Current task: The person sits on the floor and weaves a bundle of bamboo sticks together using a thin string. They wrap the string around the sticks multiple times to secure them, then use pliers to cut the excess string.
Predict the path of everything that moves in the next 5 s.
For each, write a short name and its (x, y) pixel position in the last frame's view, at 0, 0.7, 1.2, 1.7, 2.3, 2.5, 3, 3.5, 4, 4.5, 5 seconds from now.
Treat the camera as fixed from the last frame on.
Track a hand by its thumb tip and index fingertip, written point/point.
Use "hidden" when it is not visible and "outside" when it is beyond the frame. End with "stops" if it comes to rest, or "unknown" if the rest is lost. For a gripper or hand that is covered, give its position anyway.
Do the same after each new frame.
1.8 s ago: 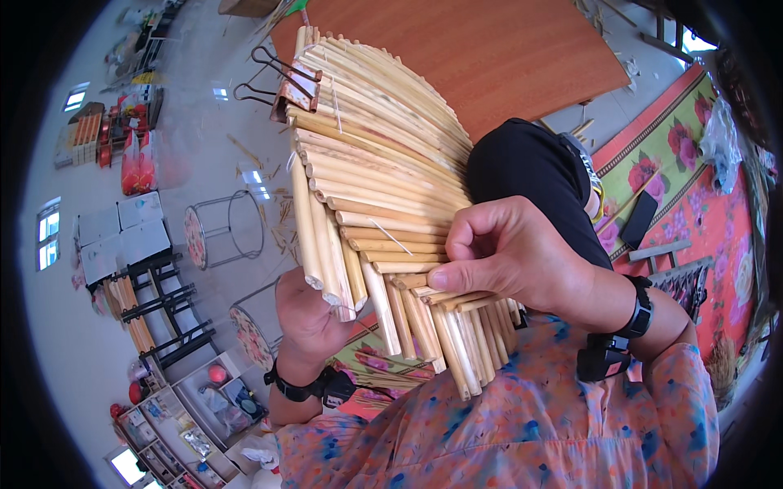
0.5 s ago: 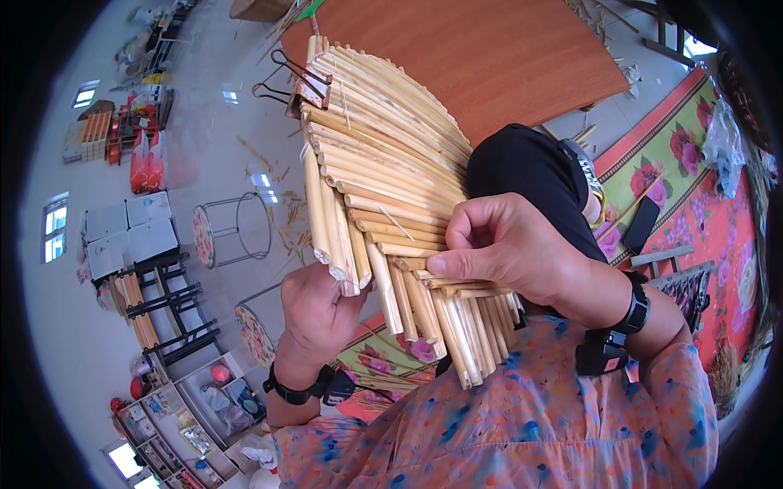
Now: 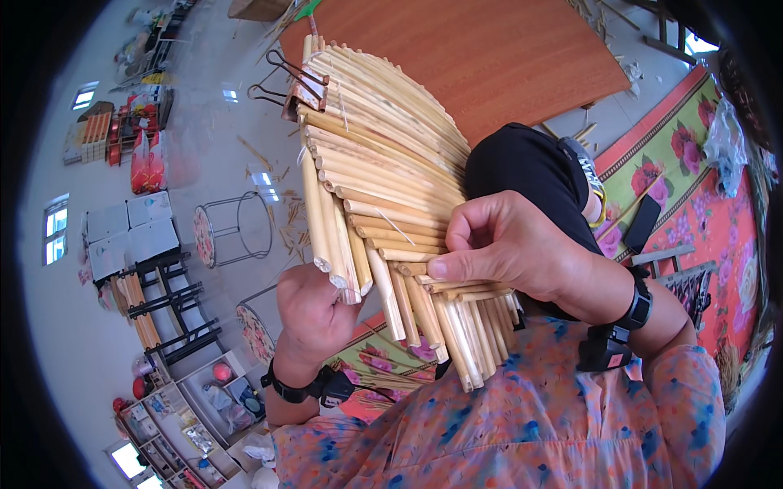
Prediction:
round bamboo stick mat: (391, 196) (390, 194) (388, 193) (387, 194) (398, 196) (404, 194) (403, 216) (433, 199) (453, 148) (434, 119) (448, 100)
thin white string: (394, 226) (388, 220) (383, 228) (383, 225) (383, 212) (384, 204) hidden hidden hidden hidden (366, 327)
left hand: (361, 280)/(359, 277) (370, 274)/(369, 254) (368, 280)/(367, 252) (368, 277)/(348, 231) (322, 258)/(317, 219) (303, 206)/(306, 172) (308, 222)/(281, 160) (370, 243)/(349, 210) (426, 223)/(411, 193) (404, 175)/(395, 142) (439, 157)/(425, 133)
right hand: (424, 268)/(464, 269) (416, 267)/(454, 271) (412, 277)/(445, 275) (412, 269)/(450, 273) (415, 263)/(451, 264) (411, 254)/(453, 261) (440, 254)/(462, 270) (558, 252)/(561, 261) (549, 260)/(555, 255) (546, 138)/(531, 138) (543, 134)/(522, 140)

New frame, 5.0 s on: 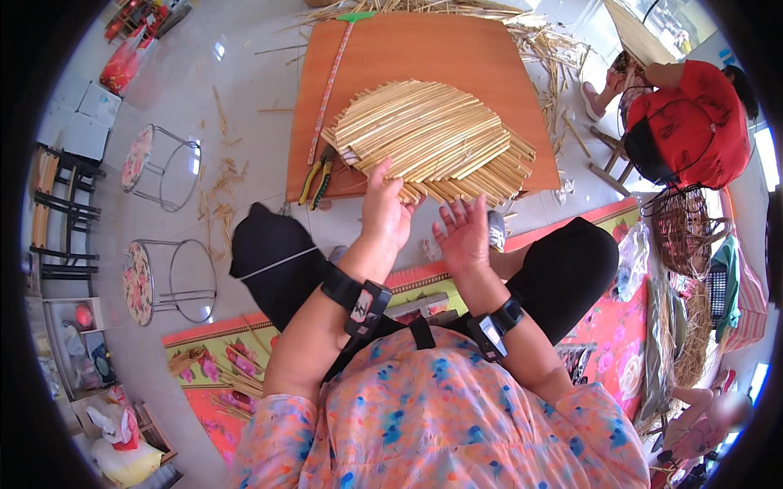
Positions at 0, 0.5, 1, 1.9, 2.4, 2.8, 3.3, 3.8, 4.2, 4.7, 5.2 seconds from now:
round bamboo stick mat: (426, 139) (426, 153) stops
yellow-green handled pliers: (318, 176) (318, 176) (318, 176) (310, 194) (386, 233) (398, 231) (402, 231) (404, 230) (399, 214) (394, 227) (389, 237)
left hand: (398, 177)/(393, 156) (409, 215)/(399, 194) (364, 212)/(356, 191) (309, 198)/(313, 200) (372, 269)/(367, 256) (383, 264)/(381, 250) (382, 264)/(381, 252) (387, 264)/(385, 251) (389, 251)/(382, 242) (386, 263)/(391, 249) (383, 274)/(392, 260)
right hand: (482, 193)/(462, 194) (448, 204)/(438, 206) (444, 211)/(443, 215) (436, 209)/(434, 214) (429, 207)/(432, 213) stops

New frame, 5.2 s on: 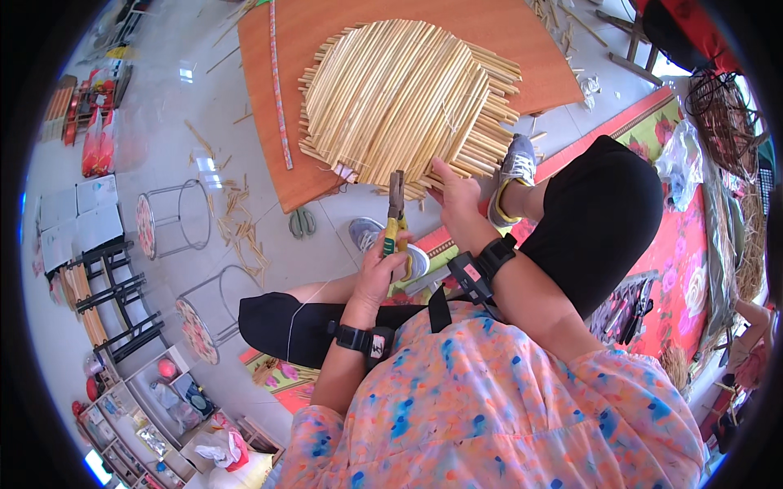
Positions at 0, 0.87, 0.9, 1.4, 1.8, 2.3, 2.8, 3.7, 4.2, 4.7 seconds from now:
yellow-green handled pliers: (395, 216) (405, 201) (405, 201) (405, 199) (404, 200) (401, 204) (350, 200) (281, 168) (284, 182) (284, 182)
thin white string: (295, 318) (295, 318) (295, 318) (295, 318) (295, 318) (295, 318) hidden hidden (400, 152) (397, 146)
left hand: (402, 257)/(409, 236) (394, 238)/(390, 210) (395, 238)/(390, 209) (396, 238)/(392, 209) (390, 237)/(387, 223) (392, 239)/(387, 232) (360, 247)/(364, 225) (308, 185)/(288, 189) (397, 173)/(392, 172) (384, 163)/(379, 162)

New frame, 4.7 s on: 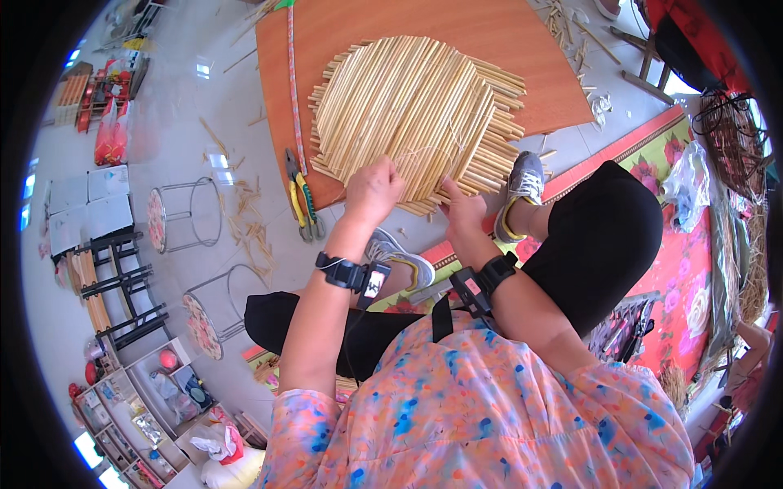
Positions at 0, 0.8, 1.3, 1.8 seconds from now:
thin white string: (407, 161) (408, 203) (407, 231) (404, 208)
left hand: (394, 177)/(389, 176) (374, 210)/(377, 216) (392, 220)/(396, 229) (383, 161)/(372, 168)
right hand: (442, 176)/(454, 177) (429, 203)/(430, 205) (418, 205)/(421, 206) (447, 154)/(445, 156)

